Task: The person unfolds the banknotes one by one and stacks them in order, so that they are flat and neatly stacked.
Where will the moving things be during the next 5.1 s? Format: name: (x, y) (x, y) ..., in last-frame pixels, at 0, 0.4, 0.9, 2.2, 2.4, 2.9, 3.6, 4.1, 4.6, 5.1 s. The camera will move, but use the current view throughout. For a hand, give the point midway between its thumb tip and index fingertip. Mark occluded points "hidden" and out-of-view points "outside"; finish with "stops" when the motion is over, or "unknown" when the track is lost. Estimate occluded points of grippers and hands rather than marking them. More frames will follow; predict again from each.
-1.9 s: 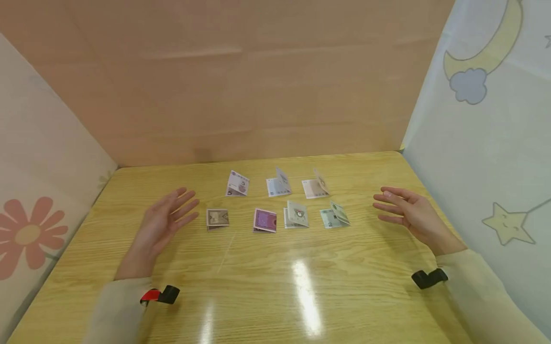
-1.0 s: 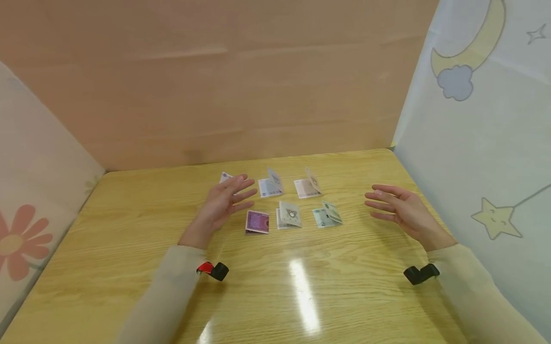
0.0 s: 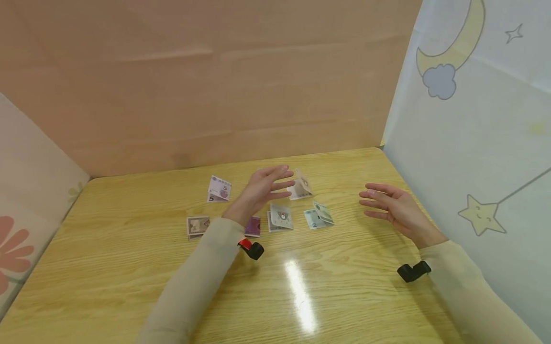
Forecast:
left hand: (292, 167) (310, 165) (316, 164) (306, 188) (306, 190) (303, 195) stops
right hand: (374, 191) (372, 190) (368, 191) (360, 191) (357, 189) (342, 180) (318, 175) (312, 174) (311, 177) (310, 180)

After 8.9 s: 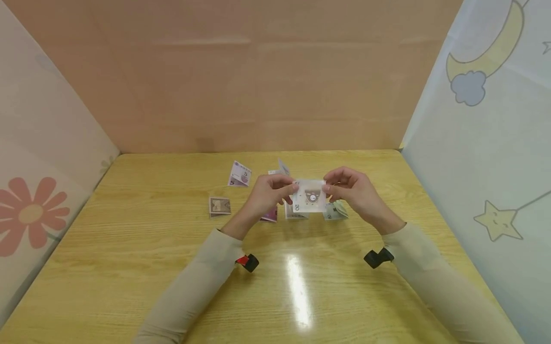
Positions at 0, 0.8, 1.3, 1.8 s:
pale pink 20 banknote: (310, 196) (296, 203) (290, 208) (292, 209)
left hand: (302, 187) (289, 193) (283, 198) (275, 198)
right hand: (329, 185) (312, 183) (297, 188) (310, 190)

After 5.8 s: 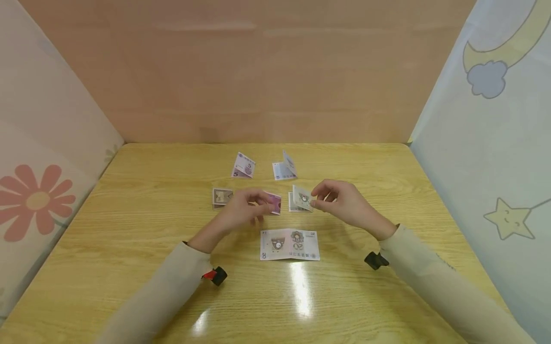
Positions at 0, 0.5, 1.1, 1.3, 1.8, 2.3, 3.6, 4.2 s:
left hand: (277, 208) (282, 180) (294, 164) (300, 161) (306, 159) (295, 158) (285, 176) (285, 179)
right hand: (317, 202) (322, 177) (324, 163) (325, 162) (328, 163) (328, 164) (320, 163) (306, 161)

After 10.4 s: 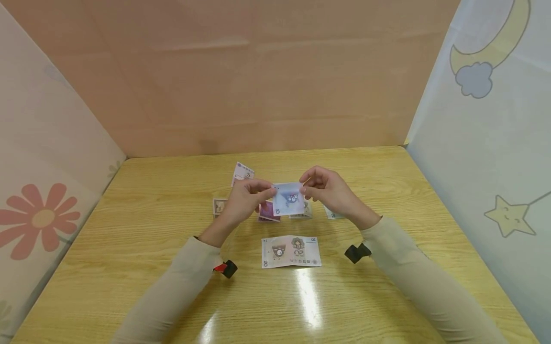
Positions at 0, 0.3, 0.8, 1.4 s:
right hand: (306, 187) (304, 186) (289, 179) (293, 183)

